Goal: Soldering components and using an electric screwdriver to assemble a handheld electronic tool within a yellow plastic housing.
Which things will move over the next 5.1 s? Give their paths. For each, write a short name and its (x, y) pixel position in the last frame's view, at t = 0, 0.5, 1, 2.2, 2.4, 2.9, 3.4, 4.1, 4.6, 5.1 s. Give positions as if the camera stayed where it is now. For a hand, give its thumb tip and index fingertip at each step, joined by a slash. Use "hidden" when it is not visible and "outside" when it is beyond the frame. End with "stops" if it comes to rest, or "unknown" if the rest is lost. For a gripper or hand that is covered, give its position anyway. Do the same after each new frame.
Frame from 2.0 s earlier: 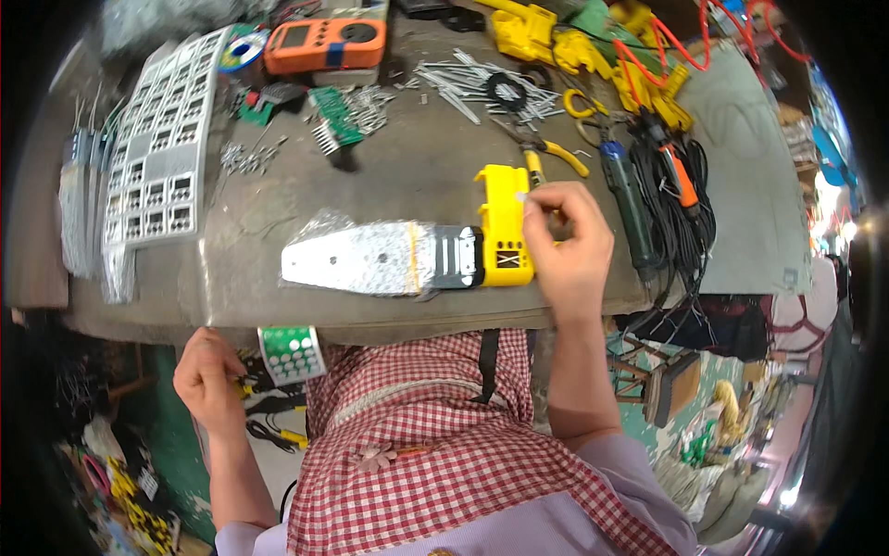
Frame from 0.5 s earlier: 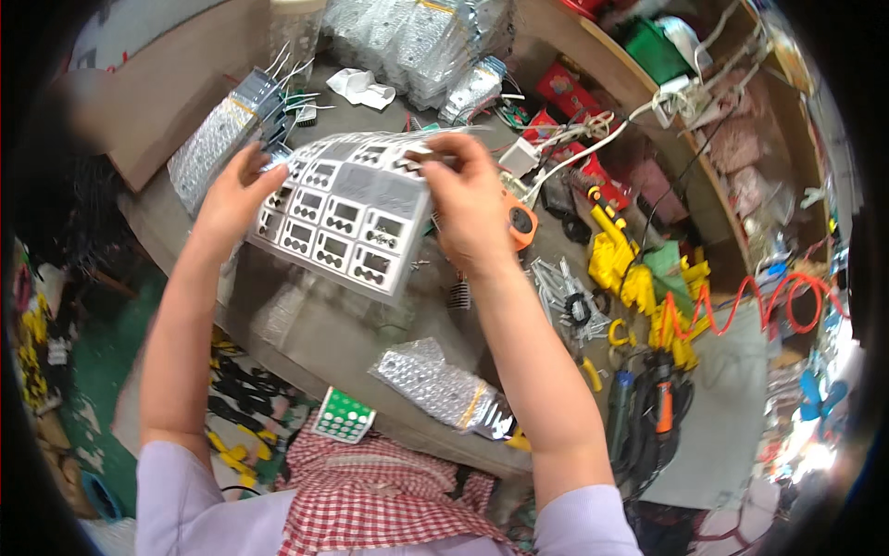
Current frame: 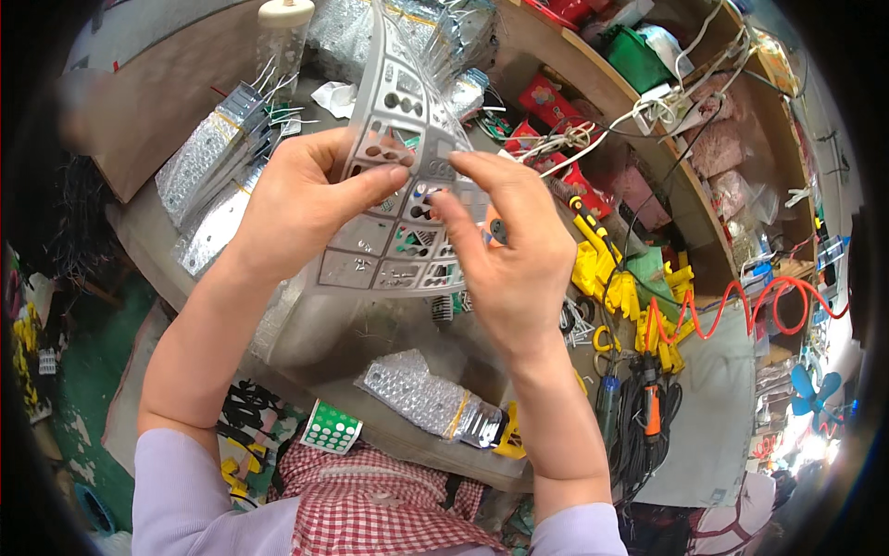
yellow tool housing with bubble-wrapped blade: (465, 414) (465, 414) (465, 414) (472, 436) (473, 432) (472, 428) (457, 427) (460, 404) (435, 397) (436, 403)
sheet of gray panel stickers: (403, 174) (483, 176) (479, 168) stops
gray control panel sticker: (439, 156) (606, 181) (541, 410) (508, 441) (510, 439) (507, 434) hidden hidden hidden hidden
left hand: (405, 179)/(413, 165) (437, 159)/(445, 149) (500, 345)/(535, 288) (461, 462)/(489, 406) (455, 457)/(498, 420) (451, 447)/(499, 435) (406, 429)/(436, 396) (477, 426)/(485, 415) (336, 155)/(339, 143) (322, 145)/(328, 134)
right hand: (446, 202)/(461, 166) (624, 194)/(616, 185) (542, 421)/(557, 400) (518, 438)/(552, 413) (518, 439)/(553, 412) (519, 432)/(540, 409) (529, 454)/(544, 438) (490, 419)/(500, 412) (536, 416)/(538, 398) (525, 436)/(527, 415)

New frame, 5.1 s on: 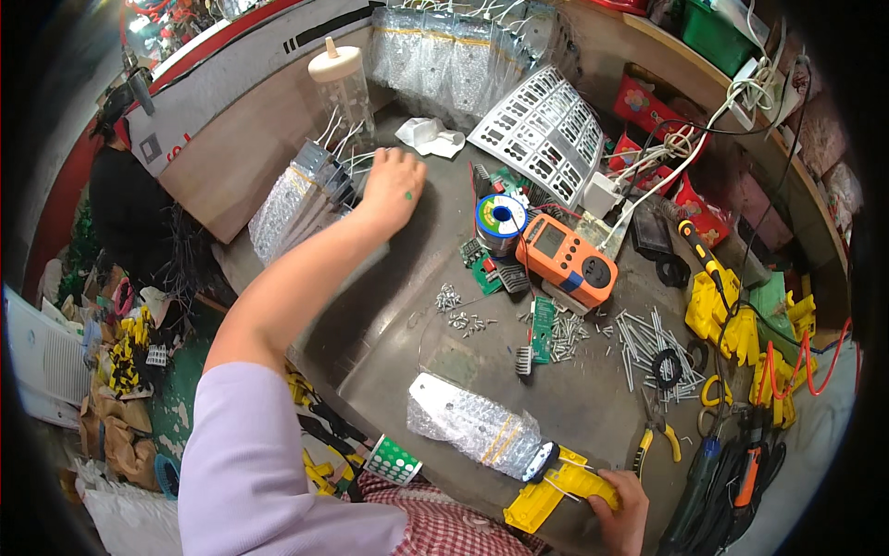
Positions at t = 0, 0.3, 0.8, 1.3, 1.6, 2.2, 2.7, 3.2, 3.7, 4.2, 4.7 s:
sheet of gray panel stickers: (542, 132) (542, 132) (541, 120) (600, 154) (570, 111) (574, 170) stops
green circuit board with heatsink and wires: hidden hidden hidden (526, 195) (529, 178) (427, 161) (413, 229) (411, 239) (411, 232) (408, 189) (408, 189)
green circuit board with heatsink and wires: hidden hidden hidden hidden hidden hidden hidden (574, 177) (526, 185) (485, 383) (607, 510)
left hand: (407, 184)/(412, 172) (440, 233)/(463, 201) (517, 179)/(525, 162) (531, 176)/(512, 139) (516, 138)/(514, 140) (421, 90)/(429, 90) (449, 204)/(442, 186) (454, 193)/(463, 126) (422, 174)/(413, 166) (478, 300)/(485, 293) (592, 475)/(591, 471)
right hand: (598, 495)/(606, 473) (591, 493)/(602, 470) (606, 468)/(615, 450) (581, 222)/(567, 207) (589, 148)/(571, 120) (513, 194)/(514, 189) (481, 204)/(485, 197) (590, 186)/(592, 197) (539, 189)/(555, 176) (478, 367)/(507, 290) (603, 494)/(631, 482)

